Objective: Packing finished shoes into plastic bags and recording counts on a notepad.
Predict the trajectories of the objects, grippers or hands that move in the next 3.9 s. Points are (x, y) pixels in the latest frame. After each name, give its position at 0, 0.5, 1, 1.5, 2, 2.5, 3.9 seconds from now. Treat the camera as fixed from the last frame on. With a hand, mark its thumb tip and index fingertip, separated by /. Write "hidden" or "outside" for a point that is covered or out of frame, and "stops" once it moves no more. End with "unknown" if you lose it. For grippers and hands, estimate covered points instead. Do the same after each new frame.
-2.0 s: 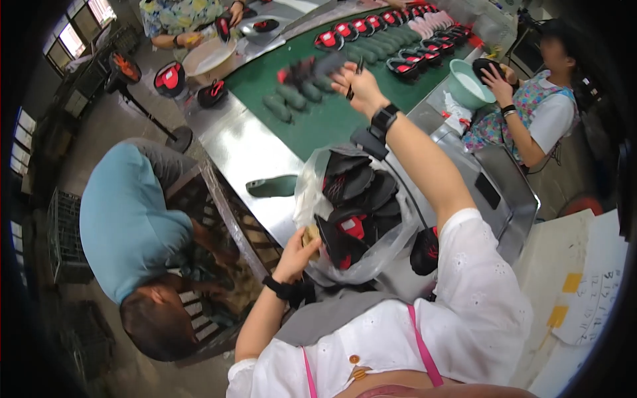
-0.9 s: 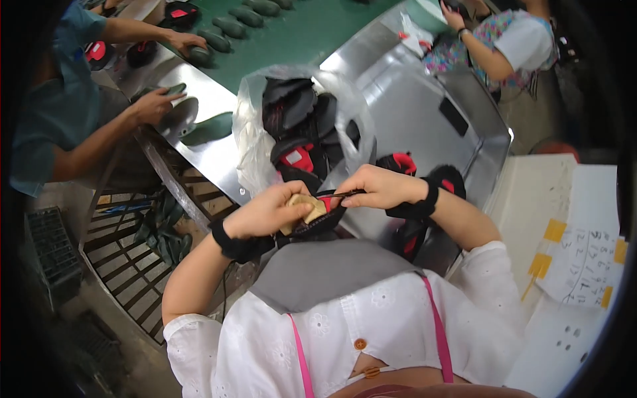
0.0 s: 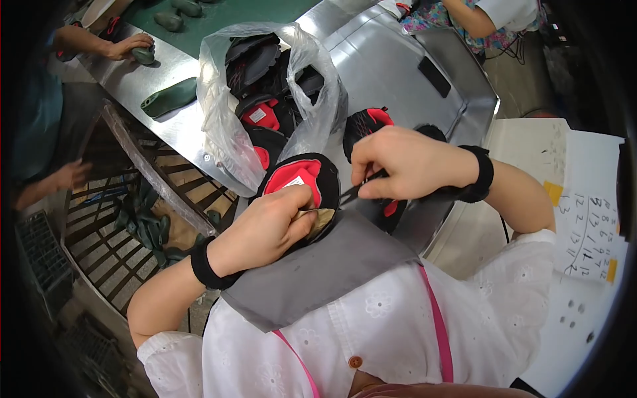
small tan piece: (318, 221) (320, 215) (315, 210) (314, 207) (311, 202) (312, 203) (302, 194)
black thread snips: (358, 189) (340, 202) (344, 194) hidden hidden hidden hidden
black and red shoe upper: (301, 189) (303, 188) (306, 188) (301, 186) (306, 181) (303, 183) (314, 187)
left hand: (312, 216)/(307, 209) (313, 210)/(316, 200) (315, 202)/(311, 207) (315, 195)/(316, 204) (313, 189)/(317, 199) (314, 190)/(316, 201) (308, 179)/(313, 188)
right hand: (367, 196)/(367, 182) (347, 209)/(349, 201) (350, 203)/(350, 199) (339, 212)/(342, 199) (340, 212)/(345, 203) (336, 218)/(345, 208) (353, 212)/(345, 198)

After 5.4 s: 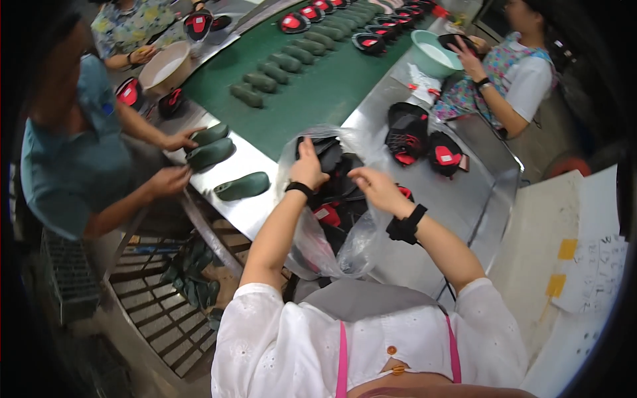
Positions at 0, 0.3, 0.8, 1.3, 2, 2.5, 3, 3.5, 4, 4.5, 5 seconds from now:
black thread snips: hidden hidden hidden hidden hidden hidden hidden hidden hidden (298, 132) (377, 173)
stack of black and red shoe uppers: (323, 157) (318, 148) (328, 184) (349, 193) (335, 179) (328, 155) (419, 169) (436, 162) stops
black and red shoe upper: hidden hidden hidden hidden hidden hidden (404, 194) (402, 204) (323, 127) (255, 62) (255, 62)
stack of black and red shoe uppers: hidden hidden hidden hidden hidden hidden hidden (335, 192) (335, 192) (335, 192) (351, 180)
left hand: (322, 177)/(304, 139) (298, 154)/(298, 135) (302, 177)/(313, 169) (323, 164)/(320, 136) (300, 183)/(310, 174) (313, 189)/(312, 167) (411, 142)/(410, 136) (310, 180)/(303, 169) (331, 216)/(323, 195) (301, 213)/(308, 202) (337, 192)/(320, 168)
right hand: (359, 182)/(352, 173) (343, 188)/(338, 174) (386, 156)/(385, 142) (408, 209)/(371, 188) (409, 256)/(422, 234) (401, 242)/(405, 234) (445, 208)/(454, 193) (445, 205)/(440, 196) (341, 97)/(341, 105) (290, 126)/(285, 131) (385, 184)/(385, 179)

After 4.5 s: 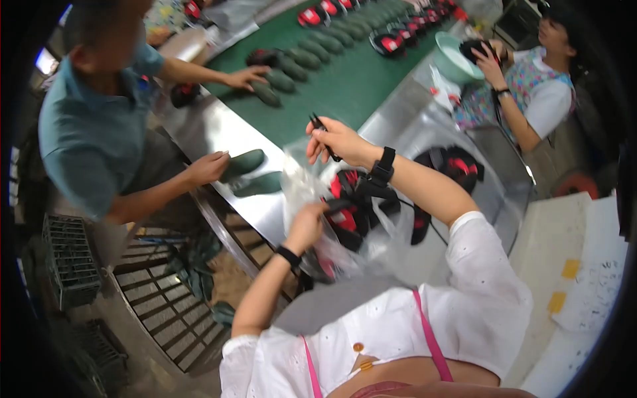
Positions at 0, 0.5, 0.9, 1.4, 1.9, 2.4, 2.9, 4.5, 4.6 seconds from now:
clear plastic bag: (343, 219) (343, 219) (343, 219) (379, 226) (380, 231) (387, 224) (371, 229) (426, 263) (426, 263)
black thread snips: (324, 137) (397, 181) hidden hidden hidden hidden hidden hidden hidden
stack of black and red shoe uppers: (350, 199) (370, 185) (372, 206) (376, 219) (373, 227) (360, 233) (353, 236) (373, 167) (376, 171)
left hand: (319, 217)/(327, 207) (356, 197)/(340, 170) (355, 194)/(348, 186) (368, 217)/(388, 188) (367, 226)/(404, 215) (361, 237)/(388, 227) (357, 243)/(382, 229) (356, 185)/(357, 173) (360, 190)/(361, 177)
right hand: (317, 131)/(311, 135) (404, 193)/(404, 189) (397, 206)/(407, 195) (417, 204)/(414, 193) (416, 208)/(414, 195) (420, 200)/(417, 190) (404, 222)/(399, 215) (495, 227)/(484, 209) (493, 228)/(481, 205)

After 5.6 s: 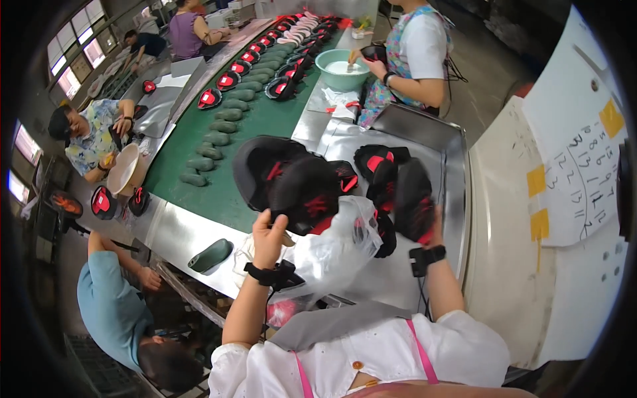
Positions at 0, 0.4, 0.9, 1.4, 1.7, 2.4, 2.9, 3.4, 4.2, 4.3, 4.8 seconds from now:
clear plastic bag: (320, 254) (320, 254) (320, 254) (320, 254) (320, 254) (293, 254) (292, 248) (280, 232) (298, 206) stops
small tan piece: (287, 239) (287, 239) hidden hidden hidden hidden hidden hidden hidden hidden (337, 250)
black thread snips: hidden hidden hidden hidden (341, 225) (317, 261) (295, 246) hidden hidden hidden hidden
stack of black and red shoe uppers: (294, 184) (358, 226) (425, 196) (415, 195) stops
black and red shoe upper: (264, 169) (273, 174) (335, 164) (307, 227) (210, 172) (183, 146) stops
stack of black and red shoe uppers: (284, 298) (284, 298) (284, 298) (284, 298) (284, 298) (284, 298) (279, 267) (324, 223) (300, 233) (301, 234) (371, 210)
left hand: (276, 217)/(275, 219) (287, 219)/(287, 214) (332, 205)/(335, 193) (292, 233)/(278, 217) (203, 171)/(186, 172) (276, 296)/(273, 280) (265, 305)/(264, 295) (277, 246)/(280, 238) (292, 241)/(293, 227) (294, 242)/(296, 230) (341, 219)/(342, 224)
right hand: (433, 201)/(414, 193) (397, 233)/(381, 201) (449, 202)/(431, 194) (329, 219)/(324, 220) (328, 220)/(327, 218) (314, 270)/(311, 259) (298, 255)/(295, 249) (353, 215)/(354, 213) (333, 233)/(324, 229) (332, 232)/(320, 229) (412, 207)/(405, 199)

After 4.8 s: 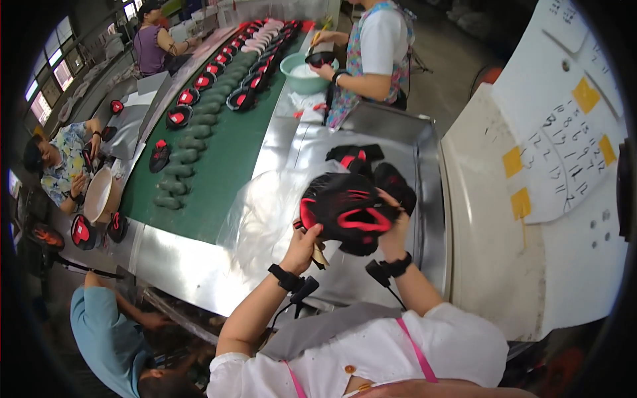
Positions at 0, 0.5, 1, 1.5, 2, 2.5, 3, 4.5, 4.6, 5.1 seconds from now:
clear plastic bag: (274, 219) (274, 219) (274, 219) (274, 219) (284, 243) (298, 323) (393, 382) outside outside outside
small tan piece: (318, 257) (347, 246) (219, 271) (159, 209) hidden hidden hidden hidden hidden hidden
black thread snips: hidden hidden hidden hidden hidden hidden (393, 370) outside outside (467, 396)
stack of black and red shoe uppers: (348, 212) (405, 205) (387, 202) stops
black and red shoe upper: (314, 211) (348, 258) (189, 239) (135, 181) (136, 222) (136, 222) hidden hidden hidden hidden
left hand: (318, 224)/(320, 229) (335, 215)/(358, 218) (199, 253)/(196, 247) (149, 193)/(144, 199) (292, 268)/(286, 265) (242, 334)/(179, 294) (332, 356)/(343, 349) outside outside outside
right hand: (390, 205)/(382, 197) (419, 202)/(402, 187) (316, 259)/(303, 257) (344, 256)/(335, 250) (299, 232)/(303, 208) (284, 312)/(277, 304) (373, 383)/(373, 373) outside outside outside

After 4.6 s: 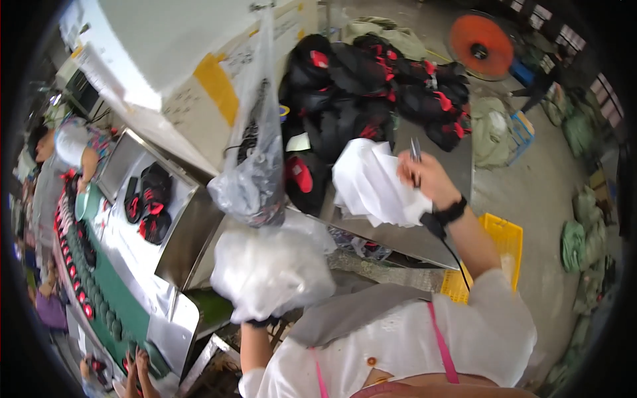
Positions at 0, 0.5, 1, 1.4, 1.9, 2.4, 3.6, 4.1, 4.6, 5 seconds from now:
clear plastic bag: (271, 271) (268, 277) (350, 256) (420, 296) (478, 295) (504, 306) (471, 284) (467, 276) (469, 300) (475, 308)
yellowish bundle of plastic bags: (494, 271) (494, 271) (494, 271) (494, 271) (494, 271) (494, 271) (487, 275) (481, 274) (485, 280) (479, 277)
left hand: (292, 300)/(289, 282) (282, 315)/(276, 301) (316, 271)/(317, 255) (405, 291)/(403, 284) (464, 290)/(469, 282) (477, 282)/(477, 280) (491, 268)/(498, 266) (478, 255)/(479, 253) (496, 264)/(499, 260) (472, 255)/(474, 254)
right hand: (409, 159)/(401, 159) (421, 169)/(423, 169) (425, 175)/(419, 125) (408, 309)/(425, 255) (462, 298)/(462, 297) (501, 317)/(503, 316) (464, 292)/(468, 288) (463, 286)/(461, 287) (467, 312)/(465, 314) (475, 321)/(472, 324)

